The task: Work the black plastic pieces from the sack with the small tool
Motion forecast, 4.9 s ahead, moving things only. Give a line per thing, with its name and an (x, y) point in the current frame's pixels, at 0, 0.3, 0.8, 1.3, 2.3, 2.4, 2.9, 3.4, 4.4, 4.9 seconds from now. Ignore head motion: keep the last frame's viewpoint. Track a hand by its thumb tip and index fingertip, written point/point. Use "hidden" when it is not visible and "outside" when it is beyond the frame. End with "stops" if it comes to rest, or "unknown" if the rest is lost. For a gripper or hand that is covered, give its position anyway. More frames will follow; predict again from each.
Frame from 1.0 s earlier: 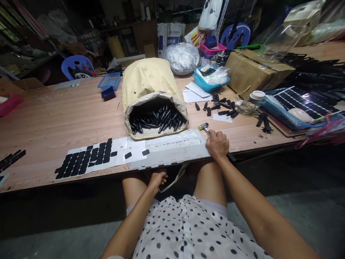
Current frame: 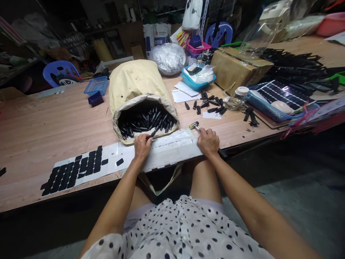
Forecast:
small yellow-faced hammer: (197, 129) (197, 130) (197, 132) (186, 147) (186, 143) (194, 133) (199, 129) stops
black plastic piece: (153, 134) (172, 144) (173, 146) (174, 145) (176, 145) (175, 145) (182, 159) hidden hidden hidden
black plastic piece: hidden hidden hidden hidden hidden hidden hidden hidden (149, 124) (174, 143)
left hand: (151, 138)/(152, 138) (171, 147)/(172, 146) (172, 148)/(172, 145) (174, 148)/(174, 145) (175, 148)/(176, 145) (175, 148)/(175, 145) (181, 163)/(181, 159) (158, 177)/(158, 175) (151, 126)/(150, 128) (173, 145)/(172, 143)
right hand: (200, 136)/(200, 130) (200, 136)/(199, 130) (201, 137)/(196, 131) (191, 152)/(184, 147) (190, 148)/(185, 143) (197, 139)/(193, 134) (202, 135)/(200, 131) stops

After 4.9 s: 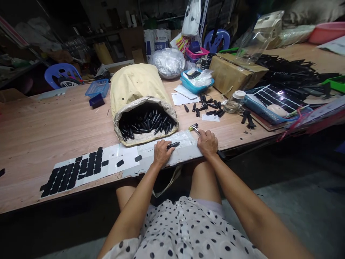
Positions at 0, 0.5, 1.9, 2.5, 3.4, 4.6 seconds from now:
small yellow-faced hammer: (197, 131) (188, 144) (199, 131) (198, 131) (197, 131) (186, 143)
left hand: (172, 147)/(172, 144) (173, 149)/(173, 146) (175, 149)/(175, 147) (165, 181)/(166, 179) (149, 126)/(148, 127) (173, 148)/(174, 145)
right hand: (200, 136)/(198, 132) (192, 150)/(185, 143) (201, 136)/(198, 131) (200, 136)/(199, 131) (199, 137)/(198, 132) (190, 150)/(184, 144)

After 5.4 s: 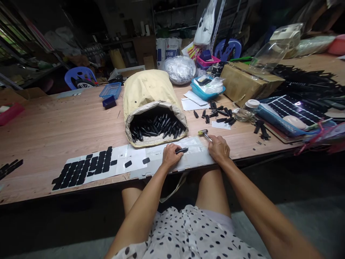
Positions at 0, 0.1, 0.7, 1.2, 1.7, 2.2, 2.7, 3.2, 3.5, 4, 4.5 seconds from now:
small yellow-faced hammer: (208, 137) (207, 136) (206, 135) (206, 135) (205, 136) (205, 135) (205, 139) (194, 152) (189, 153) (205, 136) (204, 137)
black plastic piece: (182, 150) (182, 151) (176, 186) hidden hidden hidden hidden hidden hidden hidden hidden
left hand: (181, 153)/(182, 150) (181, 153)/(182, 151) (176, 188)/(177, 185) (169, 187)/(170, 186) (175, 135)/(173, 137) (178, 153)/(177, 153) (179, 153)/(180, 151) (180, 153)/(181, 151) (180, 153)/(181, 151) (182, 150)/(181, 150) (164, 182)/(164, 177)
right hand: (209, 141)/(206, 136) (210, 140)/(207, 136) (208, 141)/(208, 136) (208, 141)/(208, 136) (207, 141)/(207, 136) (207, 141)/(207, 136) (208, 145)/(203, 138) (199, 158)/(191, 151) (195, 159)/(187, 153) (207, 142)/(205, 137) (206, 143)/(205, 137)

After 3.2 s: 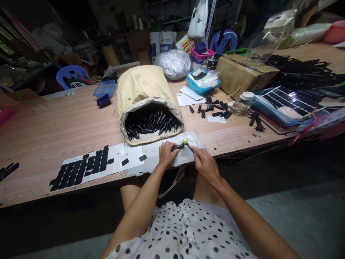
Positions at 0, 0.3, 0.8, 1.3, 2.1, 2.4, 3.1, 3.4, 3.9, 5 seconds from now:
small yellow-faced hammer: (190, 147) (186, 149) (201, 131) (201, 132) (200, 131) (200, 132) (192, 142) (188, 147) (188, 145) (201, 131)
left hand: (177, 149)/(178, 147) (177, 149)/(178, 147) (178, 146)/(178, 146) (163, 178)/(163, 174) (147, 134)/(149, 133) (172, 147)/(174, 145) (177, 148)/(178, 146) (177, 148)/(179, 146) (177, 148)/(179, 146) (163, 180)/(162, 172)
right hand: (195, 153)/(187, 147) (191, 154)/(183, 148) (203, 137)/(202, 132) (203, 138)/(202, 132) (202, 138)/(202, 133) (201, 138)/(201, 132) (197, 148)/(191, 141) (193, 152)/(186, 145) (193, 150)/(185, 144) (204, 136)/(202, 132)

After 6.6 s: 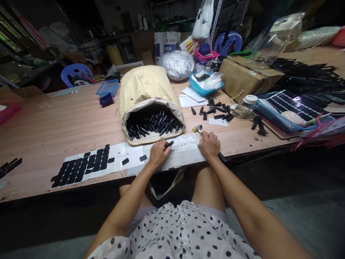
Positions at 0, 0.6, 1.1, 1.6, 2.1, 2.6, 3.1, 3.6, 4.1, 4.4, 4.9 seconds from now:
small yellow-faced hammer: (201, 132) (198, 138) (189, 150) (191, 143) (202, 133) (202, 133) (202, 133) (201, 133) (200, 133) (195, 143) (189, 148)
black plastic piece: (169, 145) (179, 147) (179, 148) (179, 147) (179, 147) hidden hidden hidden hidden hidden hidden
black plastic piece: hidden hidden hidden hidden hidden hidden hidden (156, 138) (177, 148) stops
left hand: (168, 146)/(168, 145) (178, 149)/(179, 147) (178, 149)/(180, 147) (179, 150)/(180, 147) (178, 147)/(179, 146) (168, 181)/(169, 179) (151, 147)/(152, 152) (156, 142)/(156, 140) (175, 149)/(176, 147) stops
right hand: (202, 138)/(201, 133) (201, 145)/(196, 138) (194, 155)/(187, 149) (196, 149)/(190, 143) (204, 138)/(203, 134) (203, 138)/(203, 134) (203, 139)/(204, 134) (203, 139)/(203, 134) (203, 138)/(201, 134) (199, 148)/(193, 141) (192, 154)/(185, 148)

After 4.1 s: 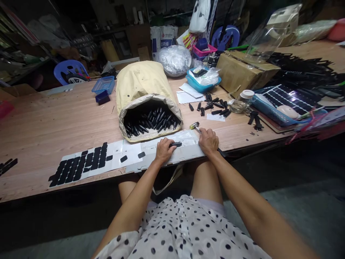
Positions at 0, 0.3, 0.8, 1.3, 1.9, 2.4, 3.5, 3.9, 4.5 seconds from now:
small yellow-faced hammer: (198, 129) (193, 139) (187, 144) (199, 132) (200, 130) (201, 130) (200, 130) (199, 130) (193, 140)
black plastic piece: (176, 145) (177, 145) (177, 144) (177, 144) (176, 143) (173, 178) hidden hidden hidden
left hand: (174, 146)/(175, 144) (175, 147)/(176, 144) (176, 147)/(176, 144) (176, 146)/(176, 144) (172, 142)/(174, 146) (172, 180)/(173, 178) (140, 134)/(143, 134) (176, 147)/(177, 145) (176, 145)/(177, 143)
right hand: (201, 134)/(199, 130) (197, 144)/(191, 137) (190, 150)/(184, 144) (202, 138)/(198, 132) (203, 135)/(202, 131) (202, 135)/(202, 131) (201, 136)/(201, 131) (201, 136)/(201, 131) (197, 145)/(191, 137)

